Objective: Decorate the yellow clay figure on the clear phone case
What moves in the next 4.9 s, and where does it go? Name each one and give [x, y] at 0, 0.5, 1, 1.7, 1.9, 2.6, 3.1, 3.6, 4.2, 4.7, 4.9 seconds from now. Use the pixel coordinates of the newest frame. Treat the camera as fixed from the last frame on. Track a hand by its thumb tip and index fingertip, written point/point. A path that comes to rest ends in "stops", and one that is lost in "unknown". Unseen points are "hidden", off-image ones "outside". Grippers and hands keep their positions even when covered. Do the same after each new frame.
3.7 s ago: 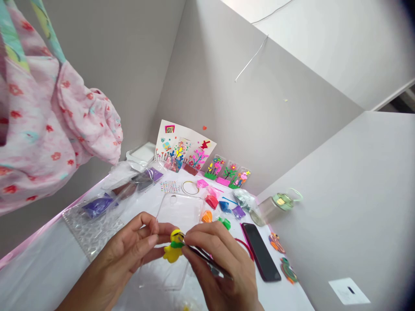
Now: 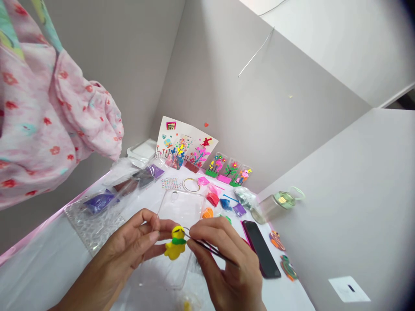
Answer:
metal tweezers: [207, 246] [207, 249] [207, 248] [210, 250] [215, 245] [219, 252] [213, 265] [225, 265] [215, 262] stops
right hand: [193, 239]/[187, 241] [190, 239]/[185, 242] [190, 240]/[185, 243] [194, 238]/[186, 244] [193, 238]/[188, 242] [203, 231]/[191, 229] [185, 237]/[182, 237] [195, 233]/[188, 233] [189, 236]/[184, 239] stops

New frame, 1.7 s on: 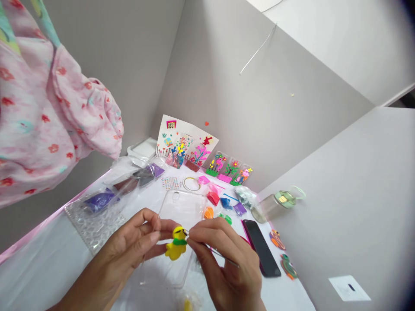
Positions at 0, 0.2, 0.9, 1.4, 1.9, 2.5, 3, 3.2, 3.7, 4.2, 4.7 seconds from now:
metal tweezers: [211, 250] [216, 245] [220, 251] [214, 265] [226, 265] [216, 262] [216, 262] [215, 262] [227, 234] [227, 238] [225, 238]
left hand: [162, 225]/[159, 234] [162, 225]/[158, 235] [159, 223]/[157, 232] [163, 227]/[161, 237] [163, 226]/[160, 235] [162, 228]/[160, 236] [165, 226]/[161, 235] [166, 224]/[162, 235] [162, 221]/[163, 220] stops
right hand: [194, 238]/[187, 244] [194, 237]/[189, 242] [204, 231]/[192, 229] [186, 236]/[183, 236] [195, 232]/[189, 232] [190, 235]/[185, 239] [189, 234]/[185, 239] [189, 233]/[186, 239] [230, 211]/[215, 225] [202, 221]/[197, 227] [217, 227]/[203, 242]

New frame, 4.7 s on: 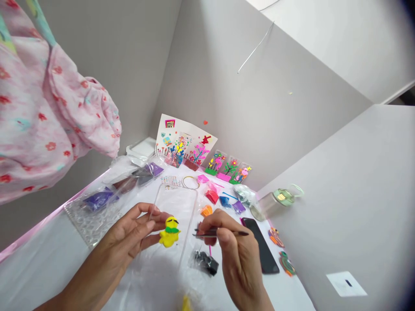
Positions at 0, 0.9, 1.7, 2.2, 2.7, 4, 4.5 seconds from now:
clear phone case with yellow clay figure: [169, 233] [169, 234] [169, 236] [169, 235] [168, 234] [161, 242] [161, 242]
metal tweezers: [220, 234] [200, 233] [202, 235] [210, 237] [217, 225] hidden hidden
left hand: [156, 216]/[160, 214] [157, 215]/[159, 216] [159, 217]/[159, 221] [157, 216]/[159, 214] [155, 217]/[157, 212] [166, 226]/[164, 228] [155, 214]/[152, 221]
right hand: [213, 223]/[199, 238] [187, 231]/[187, 234] [186, 231]/[185, 237] [193, 230]/[190, 236] [203, 222]/[203, 222] [169, 228]/[169, 226] [208, 215]/[206, 218]

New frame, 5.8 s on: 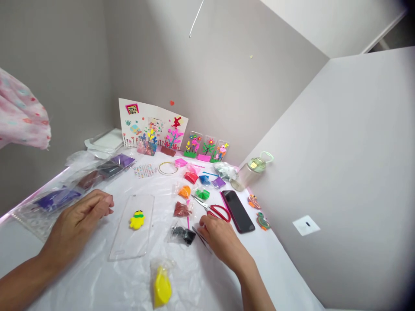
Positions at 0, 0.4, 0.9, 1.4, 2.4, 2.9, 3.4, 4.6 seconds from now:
bag of black clay: [183, 234] [183, 234] [183, 234] [183, 234] [183, 234] [183, 234] [170, 237] [168, 238]
left hand: [110, 200]/[111, 210] [123, 204]/[124, 205] [121, 204]/[118, 203] [109, 200]/[111, 203] [117, 202]/[121, 197] [116, 204]/[120, 200] [148, 237]/[149, 238] [146, 239]/[146, 243]
right hand: [202, 227]/[201, 231] [200, 227]/[200, 234] [198, 228]/[199, 232] [198, 227]/[200, 233] [202, 223]/[202, 234] [188, 227]/[190, 224] [172, 242]/[173, 238] [170, 238]/[170, 240]

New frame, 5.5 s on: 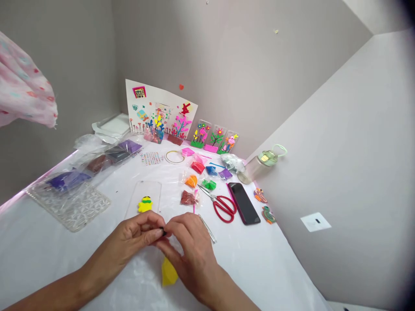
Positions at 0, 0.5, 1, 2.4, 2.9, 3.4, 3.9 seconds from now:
small piece of black clay: [163, 232] [164, 228] [166, 233] [172, 213] [169, 192] [165, 199] [167, 198]
left hand: [164, 228]/[165, 230] [162, 231]/[164, 227] [160, 233]/[161, 236] [134, 174]/[122, 195] [149, 172]/[151, 173] [145, 190]/[150, 192] [142, 197]/[145, 193]
right hand: [160, 238]/[163, 233] [169, 234]/[162, 233] [166, 236]/[163, 236] [173, 213]/[164, 213] [171, 193]/[166, 193] [167, 198]/[163, 199] [168, 198]/[165, 199]

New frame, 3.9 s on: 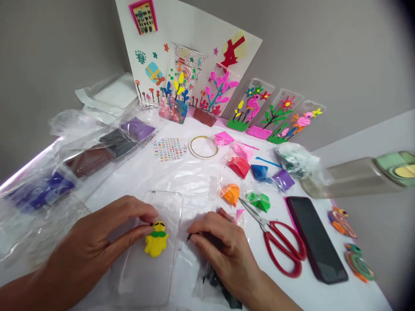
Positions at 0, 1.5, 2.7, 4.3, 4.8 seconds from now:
left hand: [147, 228]/[153, 220] [151, 224]/[160, 226] [149, 226]/[161, 225] unknown

